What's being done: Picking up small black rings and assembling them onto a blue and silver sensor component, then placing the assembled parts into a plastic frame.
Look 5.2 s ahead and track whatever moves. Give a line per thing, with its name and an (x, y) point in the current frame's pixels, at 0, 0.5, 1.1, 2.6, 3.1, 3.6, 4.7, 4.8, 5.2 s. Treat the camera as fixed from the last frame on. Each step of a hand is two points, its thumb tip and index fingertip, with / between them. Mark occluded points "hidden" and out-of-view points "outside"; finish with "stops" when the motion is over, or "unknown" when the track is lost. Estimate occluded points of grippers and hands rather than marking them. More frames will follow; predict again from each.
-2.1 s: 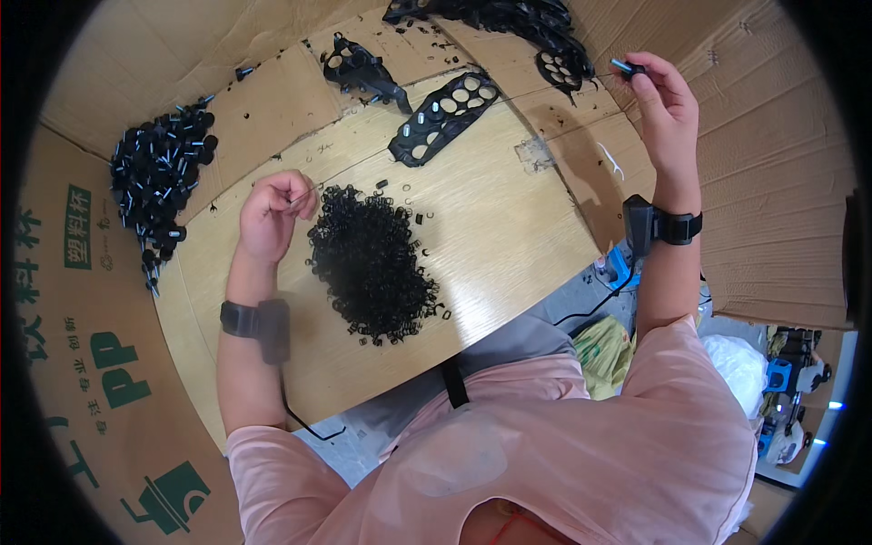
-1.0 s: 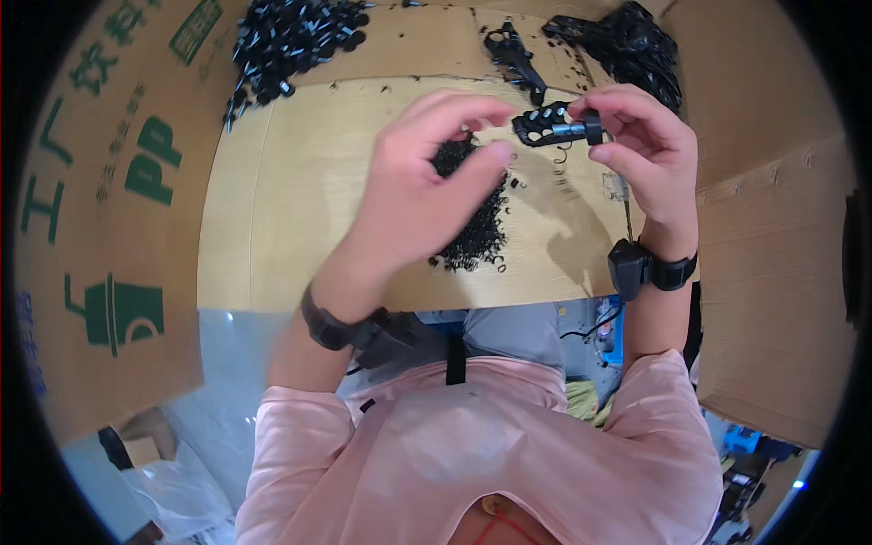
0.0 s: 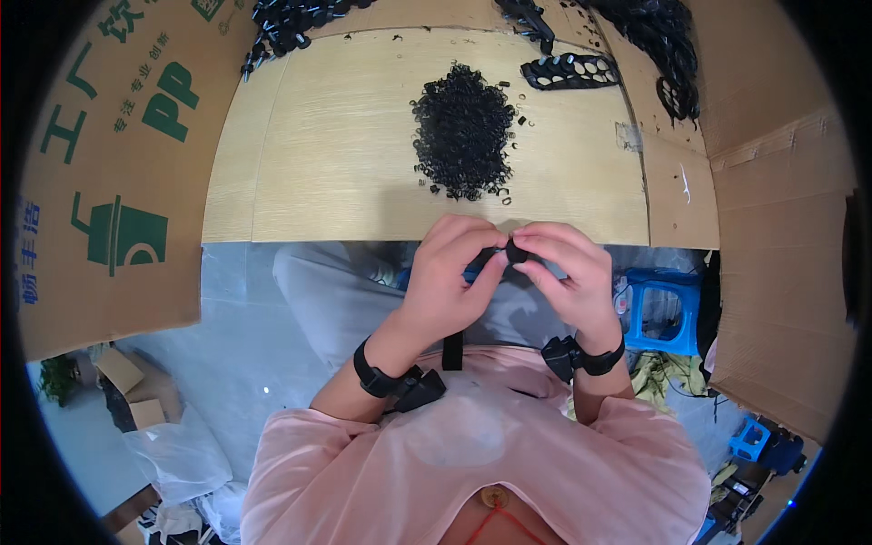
black rubber foot with metal stud: (514, 251) (476, 313) (502, 245) (571, 133) (568, 133) (567, 135) (560, 136) stops
left hand: (498, 254)/(501, 241) (466, 318)/(467, 311) (488, 282)/(494, 273) (460, 108)/(469, 100) (443, 85)/(445, 75) (474, 116)/(469, 93) (490, 139)/(496, 94) (493, 161)/(506, 114) (485, 142)/(500, 127)
right hand: (524, 264)/(521, 241) (495, 331)/(481, 318) (504, 260)/(502, 229) (570, 145)/(580, 123) (568, 146)/(577, 122) (567, 148)/(575, 123) (560, 148)/(567, 125) stops

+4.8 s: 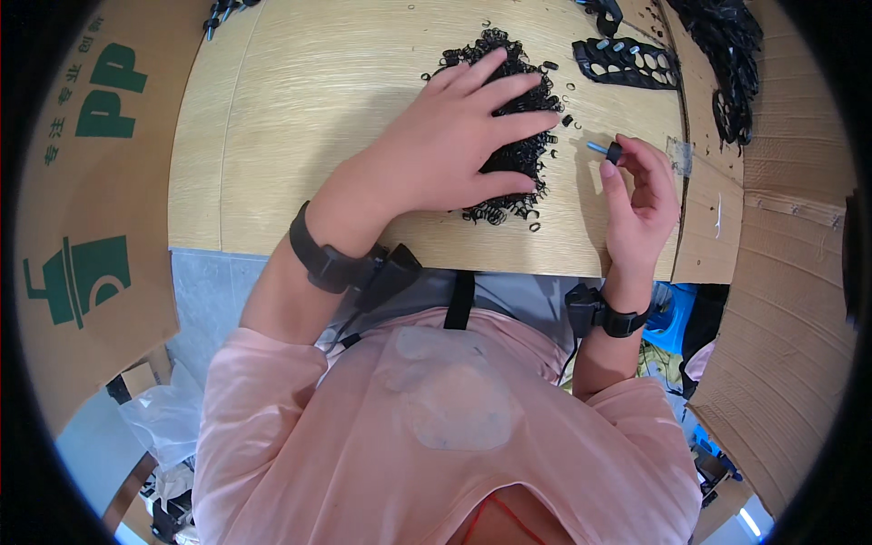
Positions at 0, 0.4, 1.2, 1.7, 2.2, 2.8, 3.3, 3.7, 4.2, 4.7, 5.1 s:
black rubber foot with metal stud: (608, 151) (606, 152) (606, 150) (604, 152) (600, 151) (603, 149) (624, 146) (591, 101) (538, 52) (571, 14) outside
black perforated rubber strip: (625, 64) (625, 64) (625, 64) (625, 64) (625, 64) (625, 64) (625, 64) (625, 64) (625, 64) (649, 61) (650, 62)
left hand: (525, 173)/(553, 118) (518, 147)/(540, 130) (517, 167)/(553, 125) (526, 153)/(542, 144) (534, 149)/(536, 137) (537, 143)/(552, 126) (418, 6)/outside (433, 14)/outside (497, 55)/(510, 39) (483, 4)/outside (502, 2)/outside
right hand: (605, 165)/(620, 140) (604, 165)/(618, 142) (605, 164)/(618, 141) (603, 165)/(616, 142) (601, 164)/(612, 141) (604, 162)/(617, 139) (635, 152)/(620, 135) (607, 99)/(581, 95) (561, 40)/(527, 42) (591, 10)/(566, 11) outside

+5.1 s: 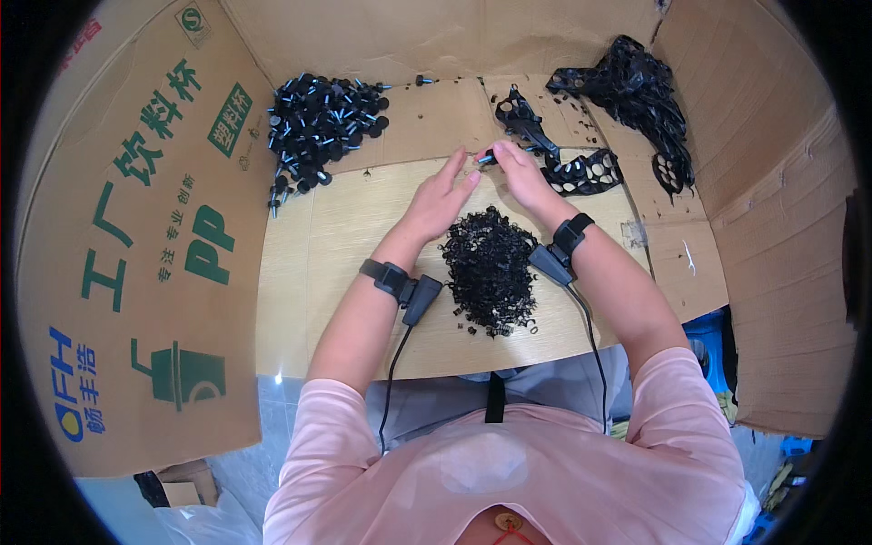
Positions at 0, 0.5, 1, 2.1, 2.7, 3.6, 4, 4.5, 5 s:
black rubber foot with metal stud: (488, 158) (498, 197) (520, 171) (550, 252) (557, 276) (559, 225) (519, 171) (433, 223) hidden
left hand: (475, 176)/(460, 153) (466, 214)/(467, 183) (479, 175)/(475, 162) (443, 280)/(437, 254) (466, 304)/(440, 268) (445, 234)/(450, 219) (496, 208)/(489, 174) (423, 192)/(421, 204) (361, 161)/(368, 165)
right hand: (497, 145)/(490, 154) (505, 175)/(486, 196) (528, 157)/(504, 170) (571, 240)/(538, 242) (587, 278)/(553, 262) (581, 212)/(542, 216) (531, 173)/(518, 159) (537, 160)/(533, 151) (585, 147)/(581, 143)

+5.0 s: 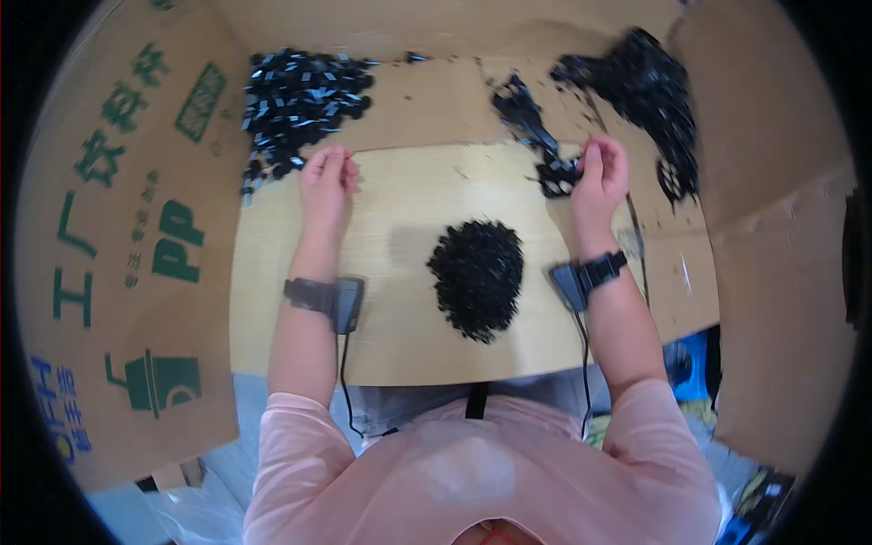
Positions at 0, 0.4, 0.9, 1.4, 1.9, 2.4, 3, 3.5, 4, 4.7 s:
black rubber foot with metal stud: hidden hidden (552, 174) (548, 170) (546, 167) (544, 169) (582, 150) (532, 140) (472, 150) (474, 152)
left hand: (338, 148)/(346, 152) (375, 162)/(378, 167) (507, 204)/(510, 190) (539, 194)/(542, 179) (548, 202)/(543, 181) (549, 212)/(540, 185) (550, 209)/(542, 181) (471, 148)/(476, 141) (464, 160)/(464, 147) (463, 161)/(462, 145)
right hand: (587, 147)/(583, 141) (599, 160)/(599, 153) (556, 172)/(555, 165) (552, 167)/(554, 164) (553, 166)/(554, 165) (552, 166)/(554, 164) (587, 144)/(579, 148) (535, 142)/(537, 134) (475, 166)/(472, 137) (473, 168)/(474, 142)

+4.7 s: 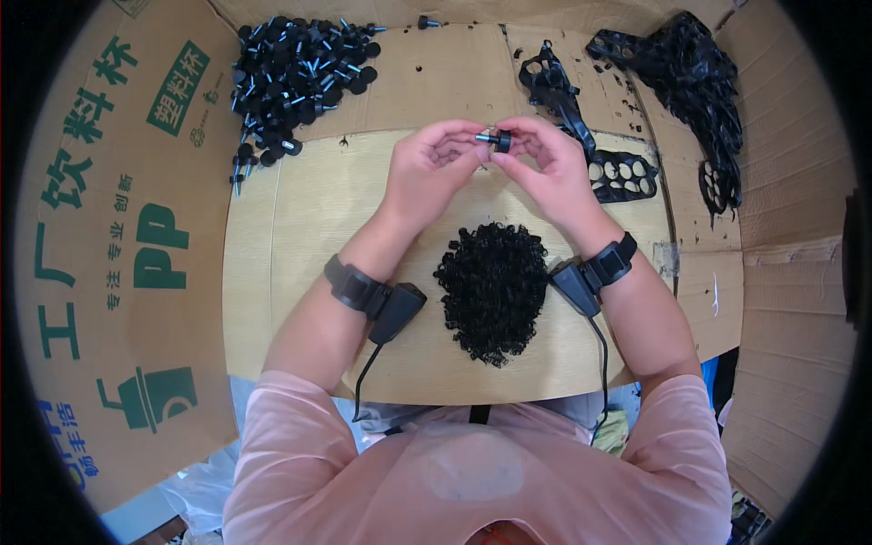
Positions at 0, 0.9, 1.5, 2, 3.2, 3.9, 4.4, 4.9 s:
black rubber foot with metal stud: (497, 140) (497, 146) (497, 147) (495, 142) (494, 152) stops
left hand: (484, 151)/(483, 131) (481, 153)/(481, 129) (478, 152)/(482, 140) (474, 149)/(481, 132) (475, 153)/(489, 145) (477, 153)/(488, 146) stops
right hand: (496, 160)/(498, 128) (500, 161)/(499, 133) (496, 161)/(495, 129) (497, 157)/(492, 135) (503, 150)/(494, 141) stops

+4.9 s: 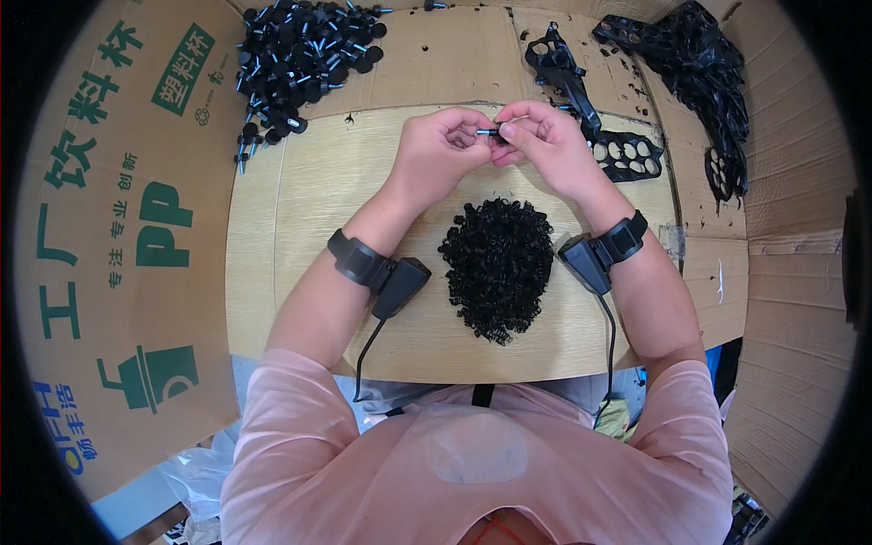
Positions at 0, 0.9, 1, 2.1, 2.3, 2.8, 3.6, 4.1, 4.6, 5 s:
black rubber foot with metal stud: (496, 132) (501, 125) (501, 126) (509, 116) (506, 118) (500, 121) (498, 122) (494, 126) (507, 117) (514, 108)
left hand: (487, 143)/(491, 128) (494, 129)/(494, 126) (494, 129)/(495, 126) (482, 130)/(482, 105) (485, 124)/(490, 111) (490, 128)/(490, 110) (485, 126)/(493, 128) (479, 126)/(488, 128) (480, 125)/(487, 122) (489, 153)/(500, 158)
right hand: (504, 126)/(495, 122) (513, 114)/(501, 116) (513, 114)/(501, 116) (512, 131)/(513, 99) (511, 133)/(510, 103) (504, 138)/(504, 104) (502, 139)/(502, 111) (499, 140)/(500, 114) (510, 130)/(509, 105) (516, 120)/(516, 96)

